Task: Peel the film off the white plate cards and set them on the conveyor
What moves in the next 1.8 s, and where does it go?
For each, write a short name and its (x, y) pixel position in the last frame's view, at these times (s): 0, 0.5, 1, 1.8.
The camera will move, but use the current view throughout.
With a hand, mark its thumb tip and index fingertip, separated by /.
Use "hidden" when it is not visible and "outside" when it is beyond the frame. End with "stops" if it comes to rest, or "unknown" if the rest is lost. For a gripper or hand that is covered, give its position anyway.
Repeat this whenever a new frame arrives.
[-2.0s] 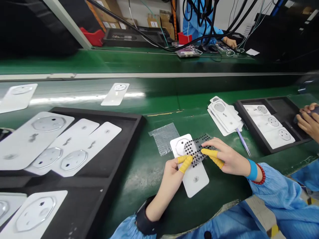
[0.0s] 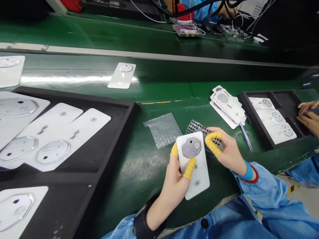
white plate card: (193, 165) (195, 164) (194, 164) (196, 172)
clear sheet of black dot stickers: (203, 137) (205, 145) stops
left hand: (196, 157)/(183, 141) (199, 153)/(186, 138) (197, 163)/(192, 147) (203, 168)/(196, 149)
right hand: (208, 142)/(206, 142) (215, 143)/(214, 144) (201, 155)/(196, 156) (199, 162)/(206, 140)

